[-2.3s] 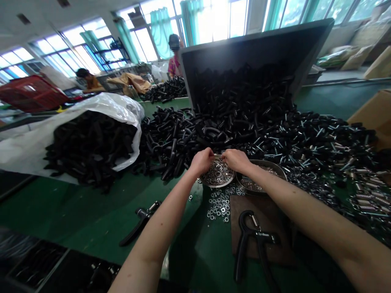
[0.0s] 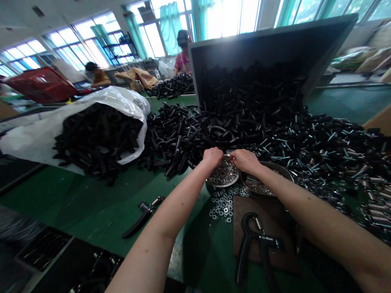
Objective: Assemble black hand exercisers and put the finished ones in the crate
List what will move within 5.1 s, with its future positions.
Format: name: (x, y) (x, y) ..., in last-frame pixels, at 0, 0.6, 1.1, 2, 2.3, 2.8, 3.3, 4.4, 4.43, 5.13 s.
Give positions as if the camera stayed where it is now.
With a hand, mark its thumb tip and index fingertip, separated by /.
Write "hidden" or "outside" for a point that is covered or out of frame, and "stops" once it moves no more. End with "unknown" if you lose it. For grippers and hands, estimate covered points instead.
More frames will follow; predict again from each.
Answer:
black hand exerciser: (255, 244) (255, 244) (255, 244) (255, 244) (256, 244) (262, 246) (261, 244) (231, 243) (231, 243) (237, 237)
left hand: (220, 160)/(222, 158) (221, 167)/(218, 168) (221, 170)/(218, 169) (243, 225)/(239, 217) (252, 232)/(252, 233) (257, 240)/(259, 242) (251, 254)/(260, 235) (238, 255)/(244, 244) (237, 256)/(244, 242) (243, 252)/(245, 242)
right hand: (233, 160)/(230, 161) (231, 164)/(230, 163) (224, 164)/(223, 165) (259, 214)/(259, 216) (259, 215)/(260, 217) (324, 256)/(331, 252) (304, 247)/(287, 228) outside/(288, 256) outside/(292, 257) (344, 281)/(332, 252)

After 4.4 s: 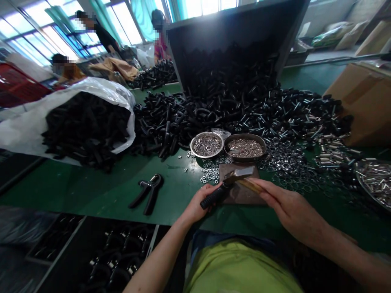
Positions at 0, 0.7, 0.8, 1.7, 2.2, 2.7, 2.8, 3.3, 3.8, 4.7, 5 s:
black hand exerciser: (217, 194) (222, 189) (225, 189) (237, 193) stops
wooden-handled hammer: (284, 205) (320, 212) (323, 211) (312, 189) (312, 189) (312, 189) (312, 189) (313, 193) (313, 196) (286, 188) (291, 193)
left hand: (220, 196)/(225, 189) (224, 193)/(227, 189) (228, 194)/(228, 187) (237, 145)/(238, 144) (239, 140)/(240, 140) (228, 166)/(225, 165) (223, 174)/(220, 173) (230, 182)/(228, 182) (239, 186)/(238, 185) (239, 186)/(235, 181) (237, 191)/(230, 179)
right hand: (266, 194)/(251, 180) (291, 198)/(286, 183) (293, 201)/(288, 188) (251, 142)/(250, 143) (250, 140)/(249, 140) (241, 170)/(240, 172) (240, 171)/(238, 172) (238, 171)/(237, 172) (288, 191)/(288, 184) (272, 181)/(263, 170) (276, 183)/(266, 171)

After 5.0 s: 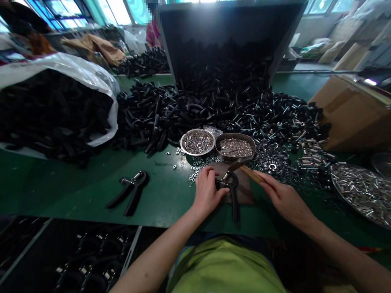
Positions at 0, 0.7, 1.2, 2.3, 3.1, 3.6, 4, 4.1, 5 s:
black hand exerciser: (228, 191) (227, 192) (227, 190) (221, 198) (218, 204) (217, 202) (163, 182) (134, 182) (131, 185)
wooden-handled hammer: (281, 195) (285, 206) (292, 212) (311, 209) hidden hidden hidden (297, 200) (297, 200)
left hand: (226, 191)/(219, 178) (220, 199)/(220, 195) (220, 198)/(220, 195) (212, 199)/(212, 196) (210, 204)/(212, 202) (210, 203)/(212, 201) (168, 186)/(167, 183) (133, 184)/(132, 181) (194, 112)/(187, 115)
right hand: (264, 184)/(255, 172) (261, 196)/(250, 182) (261, 194)/(251, 178) (277, 198)/(273, 192) (228, 185)/(230, 187) (225, 183)/(227, 185) (247, 178)/(242, 176) (260, 183)/(255, 178) (291, 162)/(284, 163)

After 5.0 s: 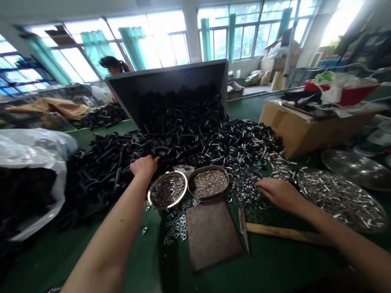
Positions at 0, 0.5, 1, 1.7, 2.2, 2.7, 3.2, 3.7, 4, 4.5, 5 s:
black plastic exerciser handle: (154, 160) (139, 205) (136, 238) (170, 273) (188, 281) (204, 283) outside (212, 279) (215, 271) (207, 269) (191, 270)
small metal spring: hidden hidden (265, 172) (202, 265) (205, 251) (210, 255) (213, 252) (217, 242) (214, 237) (210, 231) (181, 242)
adjustment screw with black knob: hidden hidden hidden hidden hidden hidden hidden hidden hidden (243, 164) (213, 238)
left hand: (159, 158)/(153, 162) (140, 197)/(138, 192) (139, 240)/(142, 234) (193, 270)/(189, 259) (200, 270)/(201, 265) (221, 270)/(215, 268) (213, 271)/(215, 280) (203, 242)/(224, 258) (218, 254)/(225, 264) (205, 241)/(217, 249) (184, 241)/(189, 249)

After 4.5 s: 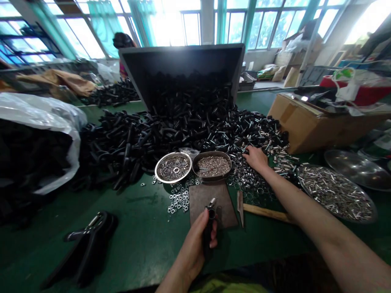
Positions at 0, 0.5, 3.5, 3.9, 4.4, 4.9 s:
black plastic exerciser handle: (208, 230) (194, 229) (184, 227) (189, 231) (193, 212) (202, 213)
small metal spring: (213, 202) (187, 207) (176, 204) (182, 204) (196, 191) (209, 201)
adjustment screw with black knob: (247, 151) (216, 203) (193, 216) (197, 217) (202, 207) (206, 217)
left hand: (208, 208)/(217, 217) (189, 207)/(193, 213) (182, 213)/(187, 213) (187, 212)/(192, 213) (206, 212)/(190, 202) (210, 226)/(202, 206)
right hand: (245, 153)/(246, 150) (222, 205)/(213, 201) (200, 219)/(196, 211) (202, 215)/(197, 208) (203, 200)/(201, 215) (186, 158)/(186, 160)

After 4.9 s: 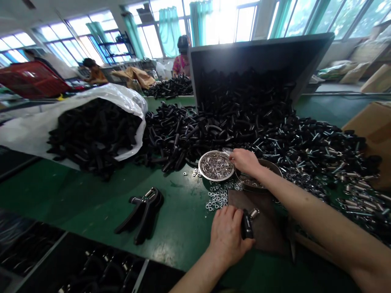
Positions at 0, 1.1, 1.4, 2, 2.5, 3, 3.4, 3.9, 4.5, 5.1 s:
right hand: (233, 160)/(230, 161) (227, 154)/(226, 150) (231, 159)/(232, 157) (212, 169)/(209, 169) (211, 173)/(210, 174) (213, 173)/(208, 174) (212, 170)/(210, 171) (214, 173)/(211, 174) (235, 170)/(234, 172) (248, 213)/(242, 210)

